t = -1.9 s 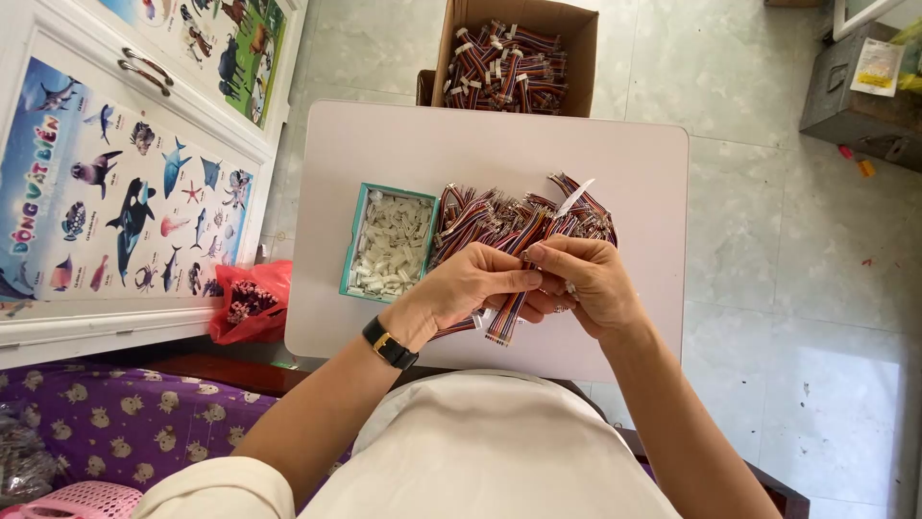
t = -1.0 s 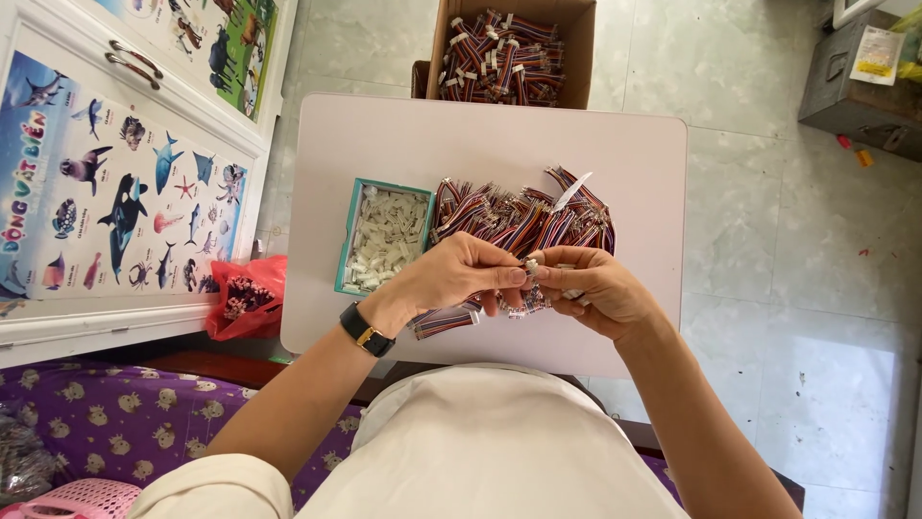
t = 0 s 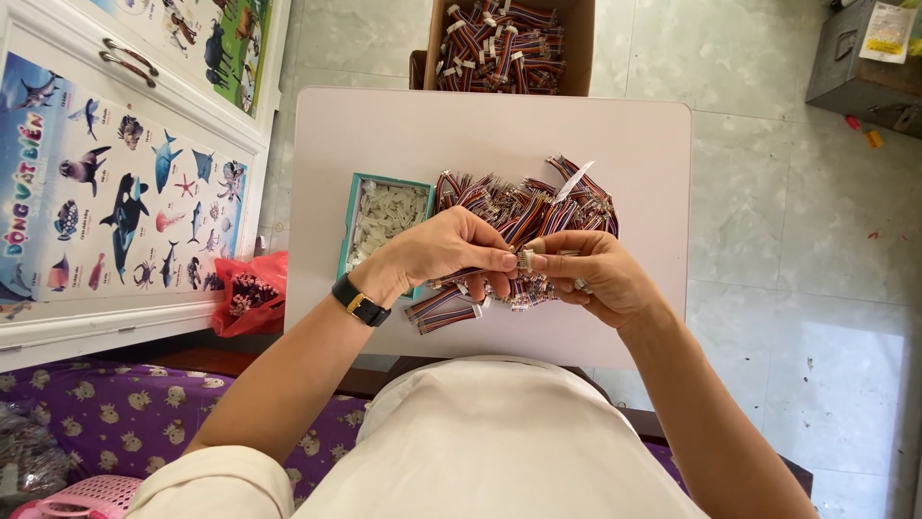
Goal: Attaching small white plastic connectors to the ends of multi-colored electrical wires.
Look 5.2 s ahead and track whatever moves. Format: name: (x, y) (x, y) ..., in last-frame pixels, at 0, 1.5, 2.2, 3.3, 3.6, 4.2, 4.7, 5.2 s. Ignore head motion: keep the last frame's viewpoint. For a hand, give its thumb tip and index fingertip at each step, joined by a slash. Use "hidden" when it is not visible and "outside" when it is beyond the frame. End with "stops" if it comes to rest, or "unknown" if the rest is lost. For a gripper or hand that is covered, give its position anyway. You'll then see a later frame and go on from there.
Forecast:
multi-colored ribbon wire: (461, 275) (481, 253) (455, 299) hidden hidden hidden hidden hidden
multi-colored ribbon wire: hidden hidden hidden (487, 209) (506, 247) (500, 277) (492, 271) (477, 264)
small white plastic connector: (524, 259) (516, 245) (497, 268) hidden hidden hidden hidden hidden
handful of white plastic connectors: (581, 285) hidden hidden hidden hidden (568, 262) (562, 263) (547, 249)
left hand: (514, 267)/(518, 270) (505, 251)/(505, 270) (479, 279)/(480, 283) (501, 218)/(508, 218) (522, 223)/(533, 231) (522, 254)/(533, 261) (522, 238)/(533, 245) (512, 231)/(523, 233)
right hand: (541, 261)/(535, 246) (515, 252)/(518, 240) (515, 257)/(516, 253) (508, 245)/(501, 242) (552, 223)/(536, 224) (537, 215)/(526, 220) (533, 215)/(526, 216) (551, 217)/(517, 203)

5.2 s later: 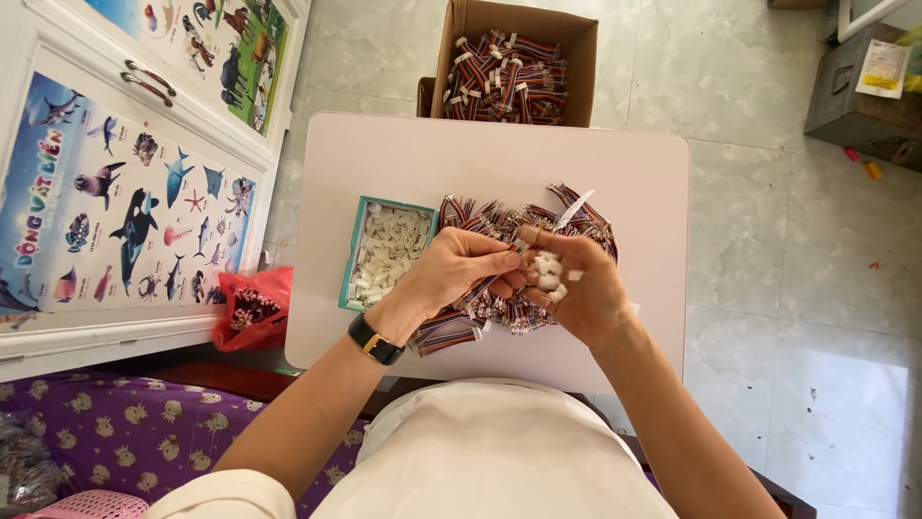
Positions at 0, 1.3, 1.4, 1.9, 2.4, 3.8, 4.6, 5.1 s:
multi-colored ribbon wire: (480, 287) (468, 307) (467, 309) (462, 298) (463, 294) (462, 312) (468, 308) (472, 312)
small white plastic connector: hidden (524, 272) (524, 273) (525, 280) (523, 281) (520, 297) stops
handful of white plastic connectors: (549, 274) (554, 298) (555, 299) (572, 300) (572, 303) (568, 323) hidden hidden
left hand: (515, 256)/(526, 258) (514, 287)/(522, 292) (515, 288)/(523, 293) (510, 289)/(513, 300) (511, 291)/(517, 296) (509, 312)/(510, 311) (516, 310)/(514, 309) (519, 316)/(517, 317)
right hand: (553, 243)/(520, 228) (530, 273)/(523, 259) (529, 272)/(523, 260) (541, 280)/(530, 265) (540, 279)/(529, 262) (530, 298)/(526, 285) stops

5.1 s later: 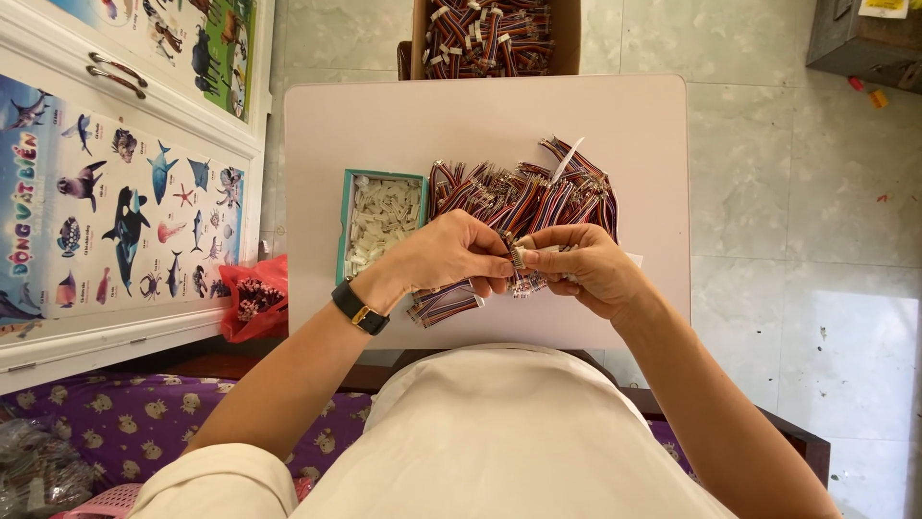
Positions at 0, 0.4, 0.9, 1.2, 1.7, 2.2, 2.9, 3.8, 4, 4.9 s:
multi-colored ribbon wire: (464, 277) (462, 280) (479, 265) (479, 252) (484, 255) (458, 289) hidden hidden hidden hidden
multi-colored ribbon wire: hidden hidden hidden hidden hidden hidden (494, 220) (500, 287) (496, 296) (470, 298)
small white plastic connector: (519, 257) (517, 264) (513, 252) (511, 244) (510, 251) (490, 286) hidden hidden hidden hidden
handful of white plastic connectors: hidden hidden hidden hidden hidden hidden (522, 275) (572, 277) (550, 282) (566, 278)
left hand: (513, 276)/(511, 277) (506, 274)/(511, 281) (504, 263)/(506, 275) (498, 257)/(497, 275) (504, 263)/(505, 274) (474, 291)/(467, 306) (501, 255)/(494, 249) (527, 258)/(538, 255) (530, 272)/(541, 270) (526, 267)/(533, 272)
right hand: (527, 259)/(524, 248) (527, 265)/(522, 252) (514, 257)/(515, 247) (514, 248)/(515, 238) (510, 260)/(514, 247) (545, 245)/(543, 241) (506, 233)/(497, 255) (550, 234)/(532, 237) (527, 250)/(522, 242) (541, 230)/(530, 239)

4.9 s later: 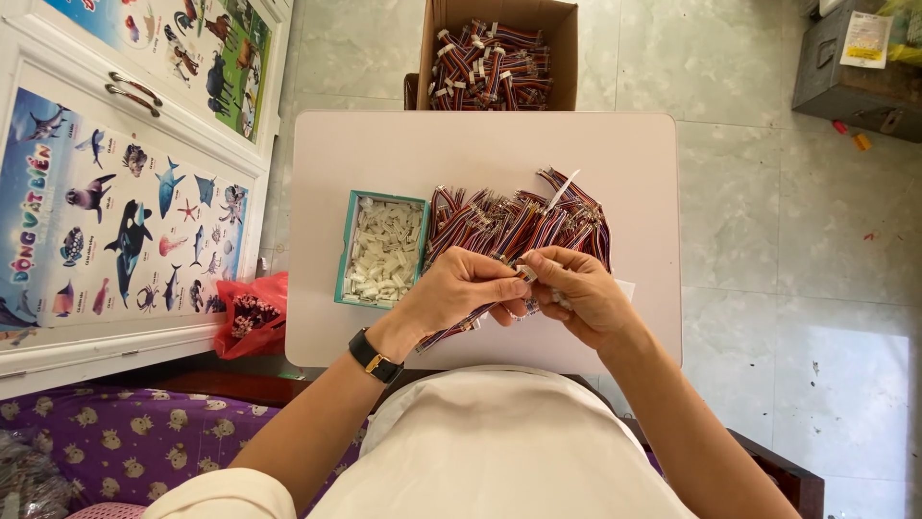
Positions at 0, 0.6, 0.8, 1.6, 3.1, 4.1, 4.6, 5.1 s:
multi-colored ribbon wire: (468, 316) (465, 295) (462, 296) (460, 296) (494, 276) (497, 277) (510, 273) (503, 285)
left hand: (522, 288)/(528, 293) (515, 285)/(515, 290) (513, 286)/(512, 293) (506, 294)/(505, 294) (508, 273)/(509, 284) (513, 277)/(523, 264) (520, 270)/(525, 271) (516, 292)/(514, 299)
right hand: (537, 253)/(527, 262) (539, 271)/(531, 257) (538, 274)/(529, 260) (526, 275)/(523, 266) (528, 277)/(527, 268) (538, 273)/(533, 261) (537, 276)/(535, 263) (533, 288)/(531, 271)

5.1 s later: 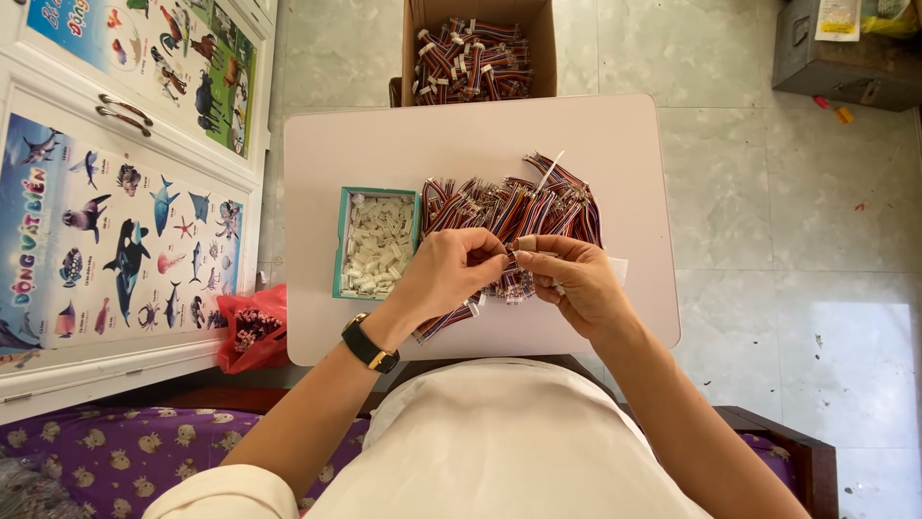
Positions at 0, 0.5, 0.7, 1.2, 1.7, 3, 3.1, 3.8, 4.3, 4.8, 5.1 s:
multi-colored ribbon wire: (493, 257) (502, 256) (503, 254) (502, 248) (502, 248) (505, 245) (505, 244) (514, 237) (514, 233) (507, 228) (503, 229)
small white plastic connector: (514, 254) (519, 253) (520, 248) (516, 245) (517, 247) (520, 248) (519, 247) (522, 234) (521, 232) stops
left hand: (505, 260)/(505, 268) (502, 267)/(506, 233) (505, 263)/(505, 230) (501, 255)/(503, 223) (505, 255)/(503, 225) (510, 252)/(506, 228) (509, 251)/(503, 227) (508, 230)/(526, 214) (514, 230)/(520, 221) (509, 232)/(510, 240) (508, 232)/(507, 237)
right hand: (523, 257)/(520, 243) (520, 259)/(523, 242) (519, 254)/(525, 239) (519, 249)/(522, 234) (525, 247)/(527, 236) (529, 251)/(533, 238) (526, 250)/(529, 237) (527, 235)/(529, 227) (525, 229)/(527, 221) stops

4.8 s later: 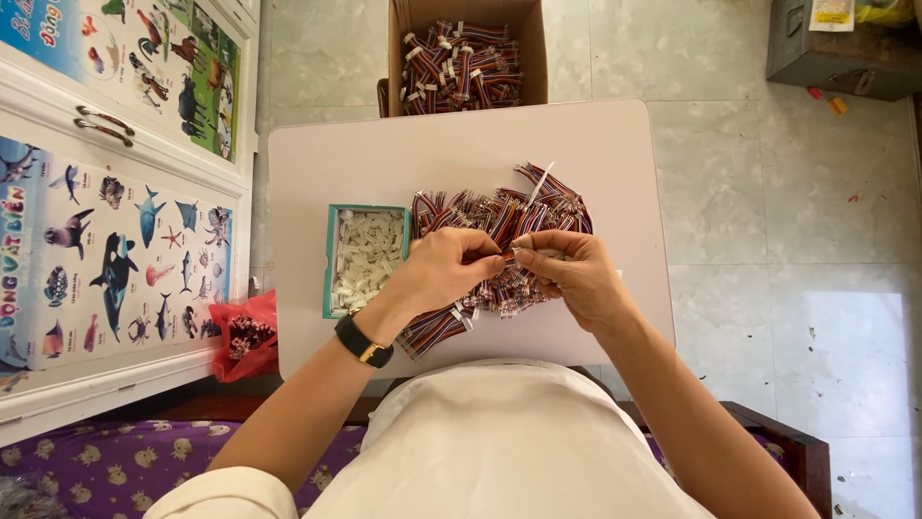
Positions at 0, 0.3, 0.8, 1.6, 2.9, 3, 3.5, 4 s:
multi-colored ribbon wire: (496, 257) (492, 255) (460, 288) hidden hidden hidden hidden hidden
multi-colored ribbon wire: hidden hidden hidden (525, 231) (504, 296) (505, 300) (497, 306) (465, 323)
small white plastic connector: (514, 254) (509, 252) (487, 284) hidden hidden hidden hidden hidden
left hand: (498, 262)/(499, 269) (497, 261)/(496, 263) (475, 292)/(477, 291) (528, 262)/(520, 263) (529, 276)/(538, 276) (526, 274)/(538, 279) (522, 278)/(531, 286) (511, 286)/(519, 295)
right hand: (522, 254)/(522, 245) (515, 254)/(515, 245) (506, 263)/(503, 265) (535, 250)/(525, 267) (537, 240)/(536, 252) (538, 239)/(533, 249) (534, 246)/(529, 256) (556, 248)/(535, 251)

